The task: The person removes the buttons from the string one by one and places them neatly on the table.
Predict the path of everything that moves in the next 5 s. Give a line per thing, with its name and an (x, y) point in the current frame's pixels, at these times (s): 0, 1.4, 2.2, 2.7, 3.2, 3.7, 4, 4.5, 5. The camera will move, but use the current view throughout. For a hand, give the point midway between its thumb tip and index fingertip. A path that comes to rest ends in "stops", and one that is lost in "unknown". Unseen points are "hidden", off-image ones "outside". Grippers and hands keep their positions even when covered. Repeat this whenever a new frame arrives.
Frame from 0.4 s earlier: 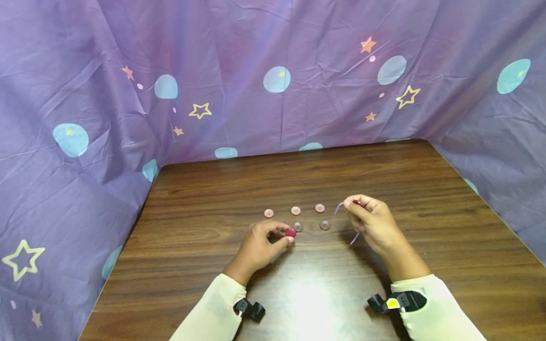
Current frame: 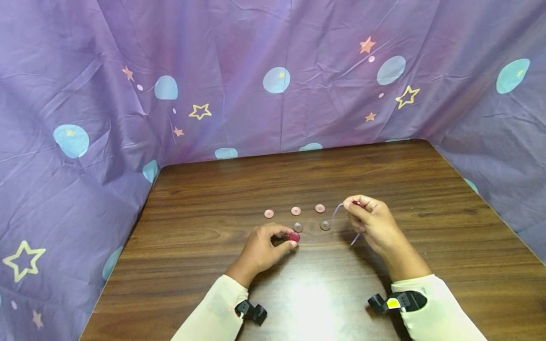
dark red button: (294, 237) (299, 244) stops
dark red button: (356, 203) (357, 203) (356, 203) (356, 203) (357, 203) (356, 204) (355, 204) (354, 210) (344, 206)
light purple string: (344, 204) (345, 203) (344, 203) (345, 203) (345, 203) (343, 204) (343, 205) (349, 219) (343, 212)

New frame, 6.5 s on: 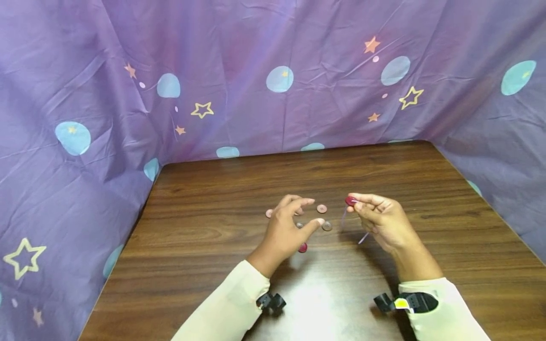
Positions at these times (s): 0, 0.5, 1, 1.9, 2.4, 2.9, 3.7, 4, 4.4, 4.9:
dark red button: (351, 201) (353, 200) (351, 201) (347, 205) (346, 208) (344, 212) (342, 213) (339, 214) (334, 223) (329, 231)
light purple string: (350, 206) (355, 201) (354, 201) (352, 203) (355, 202) (367, 196) (390, 187) stops
left hand: (325, 210) (341, 203) (351, 201) (354, 205) (354, 209) (352, 212) (349, 214) (346, 214) (340, 223) (336, 231)
right hand: (357, 199) (359, 198) (360, 199) (360, 202) (362, 198) (376, 191) (403, 184) stops

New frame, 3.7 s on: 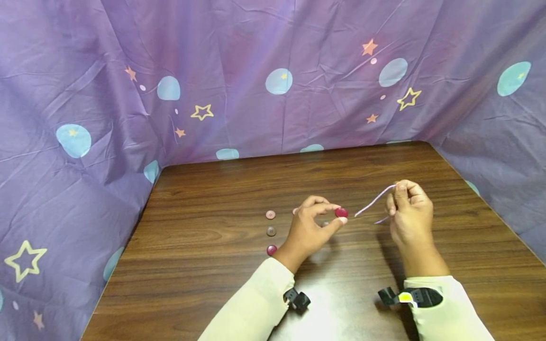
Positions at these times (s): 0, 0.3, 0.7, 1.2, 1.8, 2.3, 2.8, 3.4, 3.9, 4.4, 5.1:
dark red button: (341, 213) (339, 214) (333, 224) (329, 232) (326, 236) (326, 239) (328, 240) (330, 244) stops
left hand: (349, 214) (345, 215) (339, 224) (336, 231) (333, 235) (334, 238) (336, 237) (338, 241) stops

